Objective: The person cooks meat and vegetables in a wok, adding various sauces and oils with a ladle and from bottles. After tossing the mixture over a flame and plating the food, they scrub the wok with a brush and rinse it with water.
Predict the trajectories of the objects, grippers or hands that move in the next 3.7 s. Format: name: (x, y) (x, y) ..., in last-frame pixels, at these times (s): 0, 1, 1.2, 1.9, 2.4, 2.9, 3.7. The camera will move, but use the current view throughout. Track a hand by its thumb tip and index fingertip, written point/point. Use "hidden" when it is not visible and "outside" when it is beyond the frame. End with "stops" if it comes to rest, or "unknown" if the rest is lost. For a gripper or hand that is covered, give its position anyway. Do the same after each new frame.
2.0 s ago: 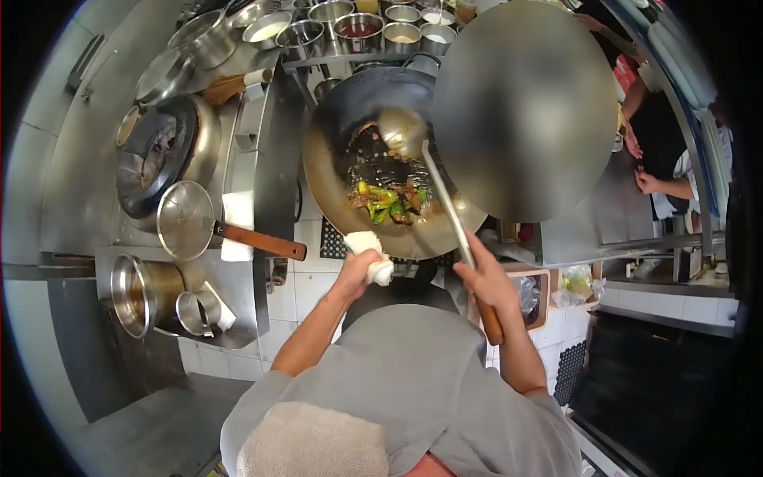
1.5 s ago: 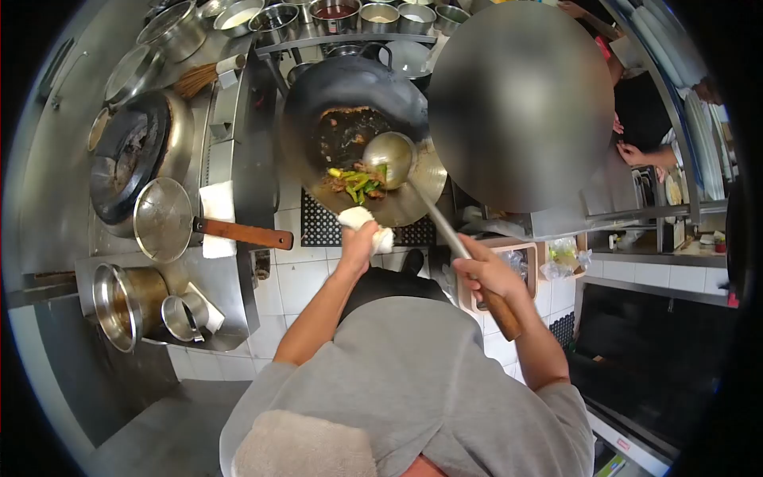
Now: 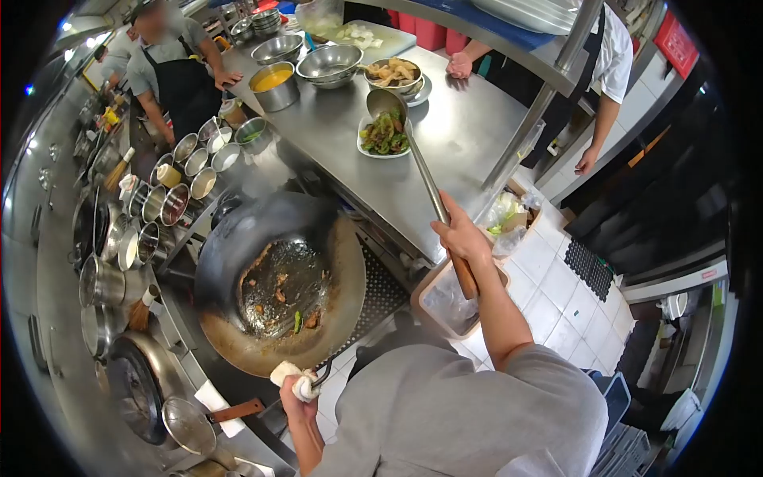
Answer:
large black wok: (281, 284) (276, 303) (277, 304) (254, 311) (242, 323) (264, 320) (266, 325)
long steel ladle with wooden handle: (424, 173) (423, 171) (422, 166) (354, 252) (294, 316) (300, 348) (296, 356)
bunched white cloth: (294, 380) (297, 389) (297, 390) (295, 384) (292, 381) (303, 359) (304, 362)
left hand: (298, 377)/(298, 367) (295, 384)/(297, 378) (295, 383)/(298, 377) (297, 381)/(298, 375) (295, 376)/(294, 368) (303, 353)/(304, 350) (302, 354)/(302, 353)
right hand: (434, 224)/(441, 194) (438, 225)/(443, 195) (433, 222)/(441, 188) (420, 298)/(396, 278) (349, 347)/(332, 318) (347, 351)/(335, 344) (337, 362)/(325, 356)

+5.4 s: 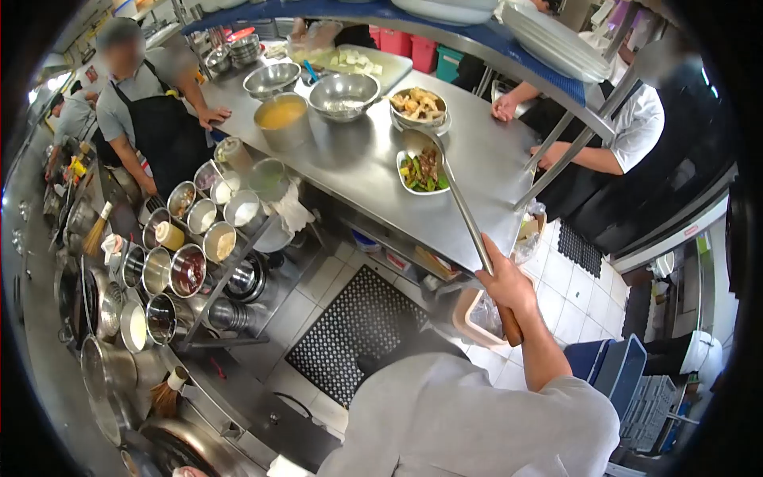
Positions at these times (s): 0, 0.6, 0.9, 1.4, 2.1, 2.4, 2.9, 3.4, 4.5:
long steel ladle with wooden handle: (463, 209) (471, 199) (473, 197) (476, 196) (494, 192) (415, 184) (144, 396) (116, 455) (99, 413)
bunched white cloth: hidden (386, 241) (451, 230) (475, 219) (460, 234) (357, 289) (263, 452) outside outside
left hand: (176, 467)/(177, 470) (377, 231)/(392, 223) (456, 218)/(464, 221) (477, 208)/(485, 209) (466, 224)/(476, 225) (346, 289)/(362, 268) (256, 458)/(249, 436) outside/(243, 475) outside
right hand: (481, 273)/(488, 234) (498, 267)/(499, 229) (504, 265)/(503, 230) (510, 266)/(509, 232) (520, 261)/(514, 230) (482, 251)/(451, 227) (178, 386)/(168, 392) (130, 448)/(129, 444) (104, 416)/(105, 414)

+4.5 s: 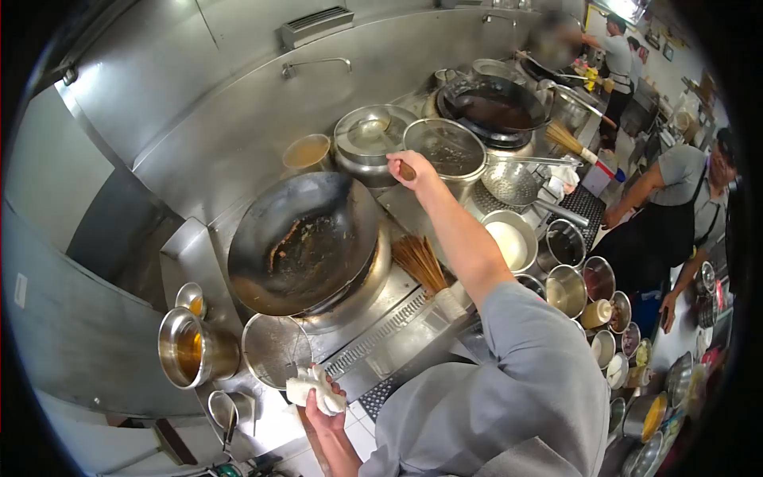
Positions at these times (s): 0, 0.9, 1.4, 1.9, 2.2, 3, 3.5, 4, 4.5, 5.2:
long steel ladle with wooden handle: (389, 145) (411, 203) (392, 149) (378, 191) (365, 275) (261, 320) (307, 311) (297, 315) (279, 314) (308, 303)
bunched white cloth: (315, 390) (352, 297) (346, 296) (349, 307) (335, 328) (295, 370) (287, 360) (281, 361) (278, 364) (287, 355)
bamboo wok brush: (424, 270) (424, 270) (424, 270) (424, 270) (424, 270) (429, 274) (293, 259) (297, 256) (296, 241) (303, 224)
left hand: (309, 391)/(313, 368) (367, 311)/(342, 291) (356, 310)/(335, 293) (362, 318)/(334, 293) (325, 326)/(345, 302) (298, 366)/(309, 359) (281, 345)/(293, 350) (263, 353)/(286, 338) (263, 357)/(288, 342) (273, 348)/(299, 337)
right hand: (388, 156)/(390, 158) (427, 241)/(426, 224) (395, 150)/(400, 152) (408, 198)/(417, 205) (374, 283)/(387, 288) (452, 303)/(457, 286) (332, 262)/(321, 241) (325, 255)/(322, 245) (336, 246)/(322, 233) (333, 236)/(332, 229)

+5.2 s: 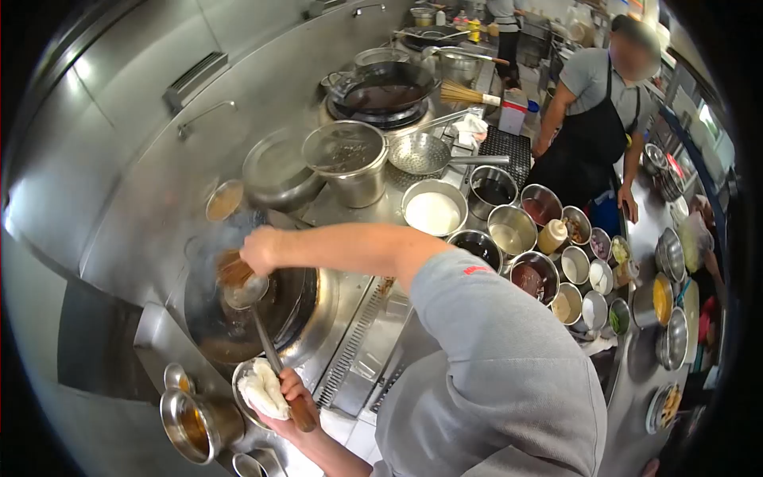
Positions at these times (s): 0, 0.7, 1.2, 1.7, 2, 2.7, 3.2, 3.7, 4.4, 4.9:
long steel ladle with wooden handle: (263, 336) (247, 357) (245, 345) (227, 336) (228, 338) (175, 416) (177, 434) (186, 444) stops
bunched white cloth: (263, 390) (274, 417) (292, 420) (285, 402) (294, 401) (244, 461) (224, 468) outside (314, 470) (353, 472)
bamboo wok brush: (237, 267) (199, 198) (238, 211) (265, 235) (253, 254) (228, 280) (256, 312) (253, 292) (234, 291) (237, 276)
left hand: (249, 388)/(267, 370) (276, 415)/(274, 407) (287, 432)/(276, 420) (292, 405)/(275, 401) (303, 404)/(285, 402) (253, 459)/(238, 462) (234, 467)/(223, 470) outside/(271, 468) (308, 469)/(320, 467) (348, 473)/(356, 458)
right hand: (265, 268)/(263, 262) (229, 209)/(223, 186) (281, 228)/(267, 203) (302, 242)/(282, 212) (293, 252)/(276, 224) (267, 274)/(236, 254) (271, 304)/(254, 293) (268, 285)/(258, 281) (258, 300)/(255, 287) (262, 282)/(258, 271)

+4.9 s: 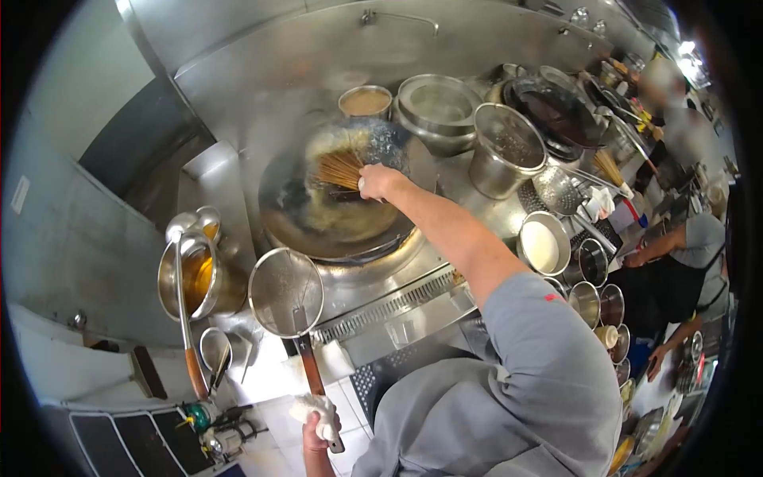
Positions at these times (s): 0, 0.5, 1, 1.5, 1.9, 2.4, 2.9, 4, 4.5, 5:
large black wok: (346, 191) (346, 191) (346, 191) (346, 191) (346, 191) (346, 191) (346, 191) (346, 191) (338, 188) (295, 184)
bunched white cloth: (315, 415) (342, 409) hidden hidden hidden (326, 373) (336, 335) (359, 271) (346, 264) (315, 277)
bamboo wok brush: (345, 173) (333, 188) (335, 189) (337, 209) (334, 200) (363, 198) (320, 180) (331, 166) (349, 222) (415, 252)
left hand: (312, 414)/(326, 404) (357, 407)/(343, 405) (328, 368)/(323, 356) (303, 328)/(320, 311) (271, 344)/(293, 320) (326, 376)/(333, 347) (332, 329)/(343, 317) (350, 256)/(366, 259) (351, 253)/(350, 250) (324, 273)/(323, 266)
right hand: (370, 196)/(371, 183) (371, 207)/(366, 196) (368, 211)/(368, 198) (371, 224)/(367, 211) (372, 213)/(366, 199) (391, 201)/(377, 184) (343, 205)/(341, 183) (368, 171)/(359, 160) (393, 242)/(377, 214) (437, 297)/(440, 265)

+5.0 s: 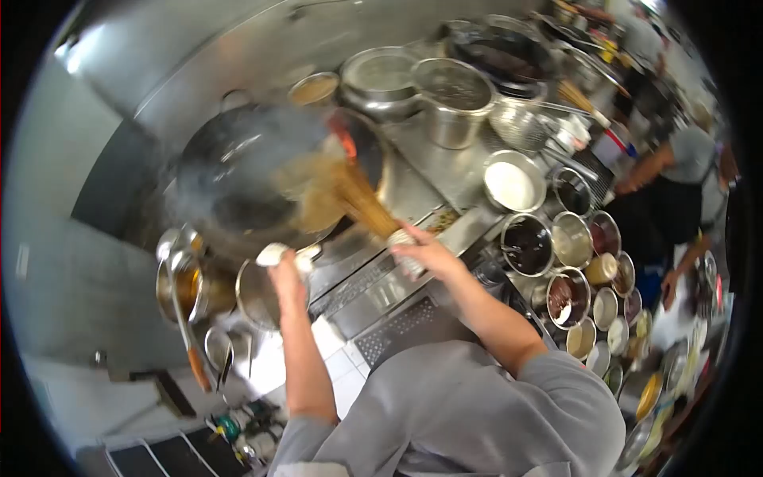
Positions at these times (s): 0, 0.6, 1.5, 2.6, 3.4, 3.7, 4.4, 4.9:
large black wok: (256, 179) (255, 175) (272, 173) (303, 169) stops
long steel ladle with wooden handle: (180, 310) (180, 310) (180, 310) (180, 310) (186, 310) (194, 291) (198, 297) (319, 158)
bunched white cloth: (284, 256) (302, 271) (306, 278) (315, 230) (314, 316) (314, 341) (330, 331) hidden
bamboo wok brush: (372, 212) (310, 107) (364, 155) (424, 200) stops
left hand: (291, 251)/(290, 245) (309, 267)/(302, 261) (312, 276)/(306, 270) (310, 218)/(317, 217) (347, 330)/(340, 318) (352, 325)/(346, 314) (354, 322)/(323, 307) (355, 287)/(319, 271)
right hand: (394, 248)/(396, 219) (340, 165)/(348, 122) (419, 170)/(392, 149) (414, 234)/(407, 200) (177, 330)/(179, 326) (201, 324)/(199, 311) (197, 310)/(199, 311) (329, 182)/(327, 177)

